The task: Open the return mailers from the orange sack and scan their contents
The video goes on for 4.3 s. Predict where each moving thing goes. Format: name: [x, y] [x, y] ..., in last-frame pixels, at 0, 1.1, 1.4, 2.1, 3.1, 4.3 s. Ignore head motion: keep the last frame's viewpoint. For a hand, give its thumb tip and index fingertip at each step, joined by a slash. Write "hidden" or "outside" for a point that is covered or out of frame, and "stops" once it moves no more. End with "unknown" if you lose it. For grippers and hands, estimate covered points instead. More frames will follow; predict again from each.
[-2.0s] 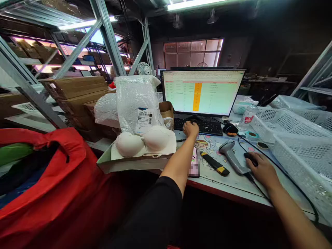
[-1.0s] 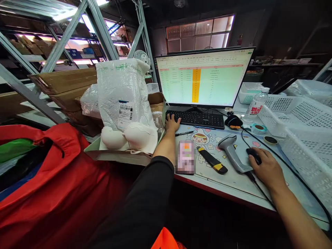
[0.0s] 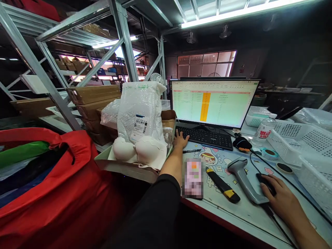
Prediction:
right hand: [261, 184]/[261, 176] [268, 184]/[266, 176] [269, 185]/[266, 177] [270, 185]/[267, 177] [267, 181]/[267, 175] [264, 183]/[263, 176]

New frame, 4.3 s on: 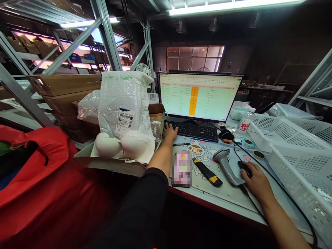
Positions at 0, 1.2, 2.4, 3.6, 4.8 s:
left hand: [177, 128]/[172, 126] [183, 187]/[179, 160] [172, 127]/[166, 126] [174, 129]/[168, 127] [174, 129]/[168, 127]
right hand: [242, 171]/[242, 164] [215, 136]/[214, 132] [243, 174]/[243, 166] [242, 172]/[243, 165] [241, 172]/[242, 165]

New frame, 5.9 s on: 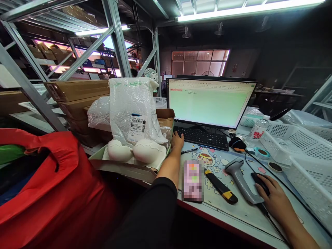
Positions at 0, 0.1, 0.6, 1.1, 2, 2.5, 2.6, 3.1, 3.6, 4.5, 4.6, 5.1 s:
left hand: [181, 134]/[175, 132] [181, 134]/[175, 132] [178, 136]/[179, 133] [180, 137]/[181, 134] [180, 137]/[180, 133] [180, 137]/[179, 133] [180, 137]/[179, 133] [180, 136]/[179, 133] [180, 136]/[179, 133] [180, 137]/[178, 134] [180, 136]/[179, 133] [211, 139]/[208, 133]

